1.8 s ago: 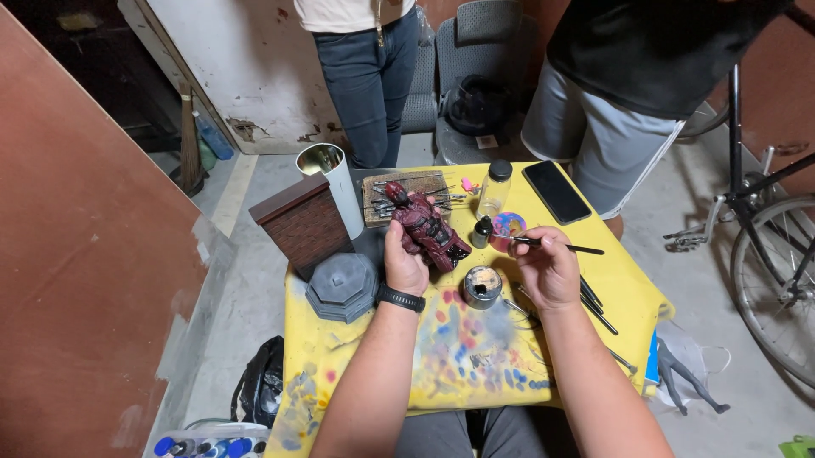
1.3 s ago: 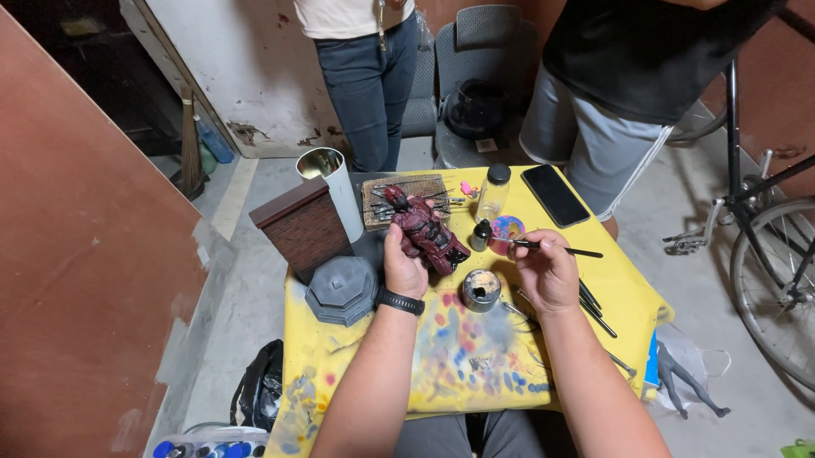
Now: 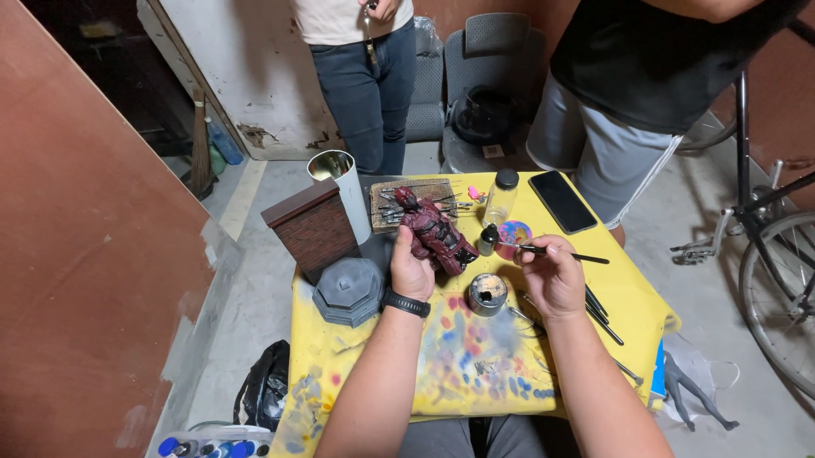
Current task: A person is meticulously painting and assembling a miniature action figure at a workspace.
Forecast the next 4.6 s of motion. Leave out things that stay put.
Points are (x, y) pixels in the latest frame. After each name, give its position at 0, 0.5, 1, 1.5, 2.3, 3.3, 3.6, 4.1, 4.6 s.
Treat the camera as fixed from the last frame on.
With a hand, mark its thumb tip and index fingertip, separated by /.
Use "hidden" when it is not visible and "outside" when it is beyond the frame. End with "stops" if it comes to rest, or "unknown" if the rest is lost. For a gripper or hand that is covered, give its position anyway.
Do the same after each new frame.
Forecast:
dark red action figure: (434, 232) (434, 232) (434, 232) (434, 232) (421, 242) stops
thin black paintbrush: (554, 252) (554, 252) (559, 252) (550, 303) (497, 244) (491, 264) (492, 279) (494, 255) (485, 259)
left hand: (403, 222)/(422, 205) (403, 223)/(420, 206) (403, 224)/(423, 205) (406, 223)/(421, 204) (387, 227)/(442, 206) (387, 225)/(440, 206) stops
right hand: (549, 249)/(536, 242) (551, 249)/(537, 241) (553, 248)/(540, 238) (534, 302)/(518, 275) (474, 252)/(477, 242) (474, 270)/(471, 263) (476, 278)/(473, 272) (456, 257)/(476, 255) (450, 260)/(467, 260)

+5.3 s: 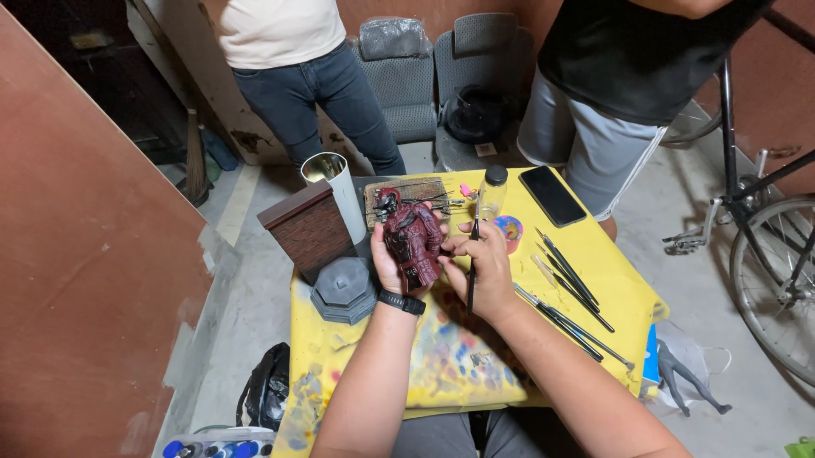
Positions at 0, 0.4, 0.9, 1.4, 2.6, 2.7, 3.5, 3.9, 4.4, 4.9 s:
thin black paintbrush: (474, 251) (471, 255) (471, 262) (472, 262) (529, 269) (531, 269) (546, 266) stops
right hand: (441, 254)/(457, 254) (457, 252)/(458, 261) (460, 257)/(457, 264) (462, 258)/(459, 265) (501, 266)/(509, 262) (505, 265)/(513, 260) (521, 262)/(532, 250) stops

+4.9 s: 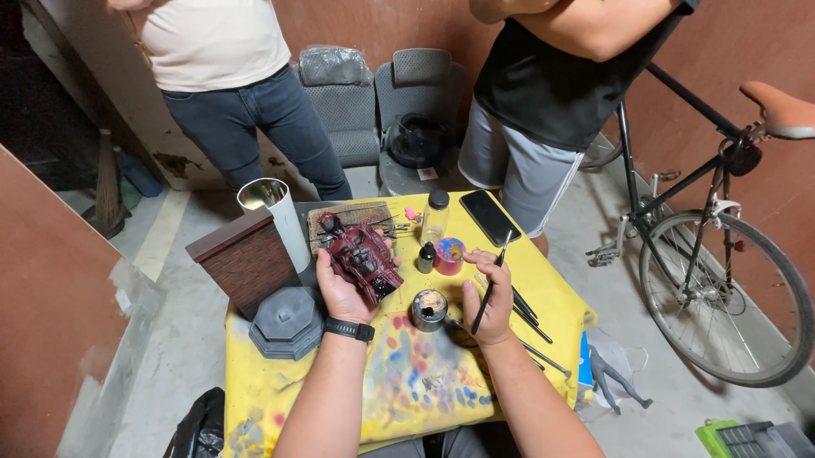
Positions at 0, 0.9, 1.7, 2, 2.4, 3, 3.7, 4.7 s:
thin black paintbrush: (490, 282) (509, 276) (474, 274) (472, 275) (478, 274) (493, 270) stops
left hand: (322, 247)/(362, 227) (326, 247)/(359, 228) (330, 250)/(352, 230) (333, 249)/(354, 229) (335, 250)/(354, 231) (334, 247)/(360, 228) (340, 244)/(362, 226) (343, 248)/(361, 230)
right hand: (468, 280)/(476, 268) (511, 271)/(499, 253) (454, 280)/(449, 285) (453, 281)/(448, 286) (462, 276)/(455, 281) (477, 272)/(470, 273) stops

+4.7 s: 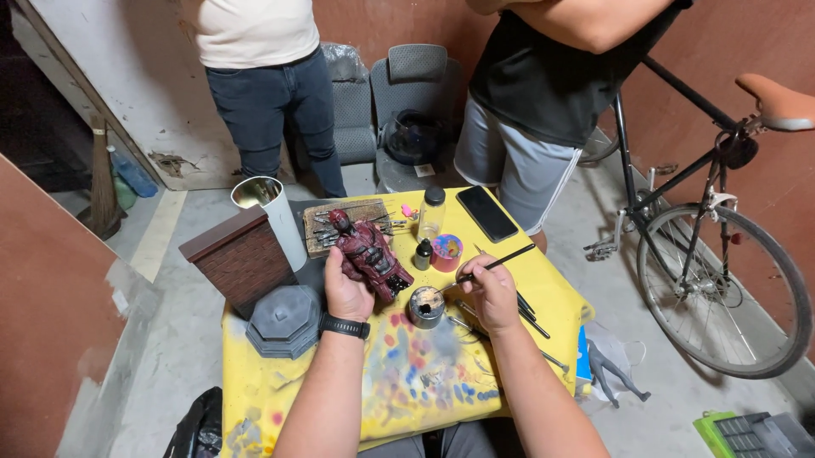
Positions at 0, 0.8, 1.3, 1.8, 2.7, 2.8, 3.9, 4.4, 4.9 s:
left hand: (337, 246)/(355, 228) (332, 245)/(355, 227) (331, 248)/(352, 228) (329, 245)/(351, 227) (336, 245)/(360, 228) (337, 245)/(361, 229) (336, 243)/(354, 232) (339, 238)/(351, 231) (317, 241)/(368, 228)
right hand: (476, 267)/(468, 269) (476, 268)/(468, 269) (476, 266)/(468, 268) (476, 266)/(468, 269) (479, 266)/(470, 267) (480, 267)/(471, 268) (490, 266)/(480, 267) stops

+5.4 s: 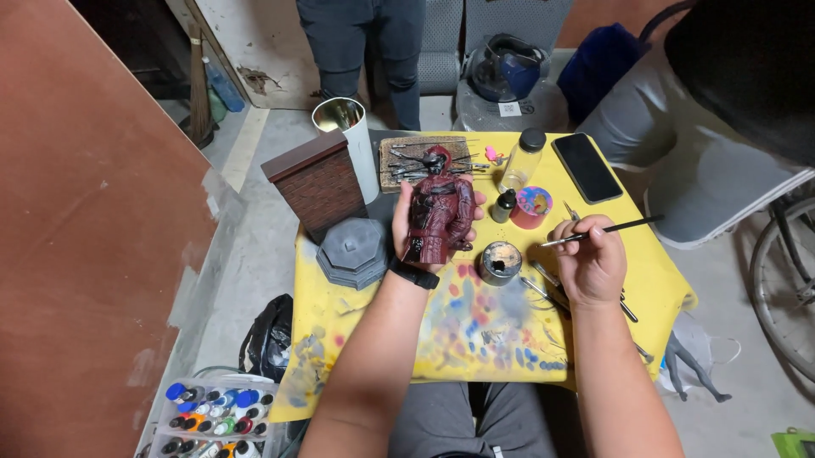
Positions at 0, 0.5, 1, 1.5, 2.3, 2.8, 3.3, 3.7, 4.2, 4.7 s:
dark red action figure: (438, 209) (440, 211) (453, 214) (461, 221) (458, 198) (454, 191) (473, 207) (467, 204) stops
left hand: (403, 179)/(470, 175) (403, 180)/(470, 176) (410, 189)/(474, 174) (422, 196)/(482, 177) (427, 182)/(450, 174) (422, 181)/(443, 171) (440, 185)/(458, 174) (434, 184)/(450, 173) (431, 185)/(446, 174) (429, 184)/(443, 174)

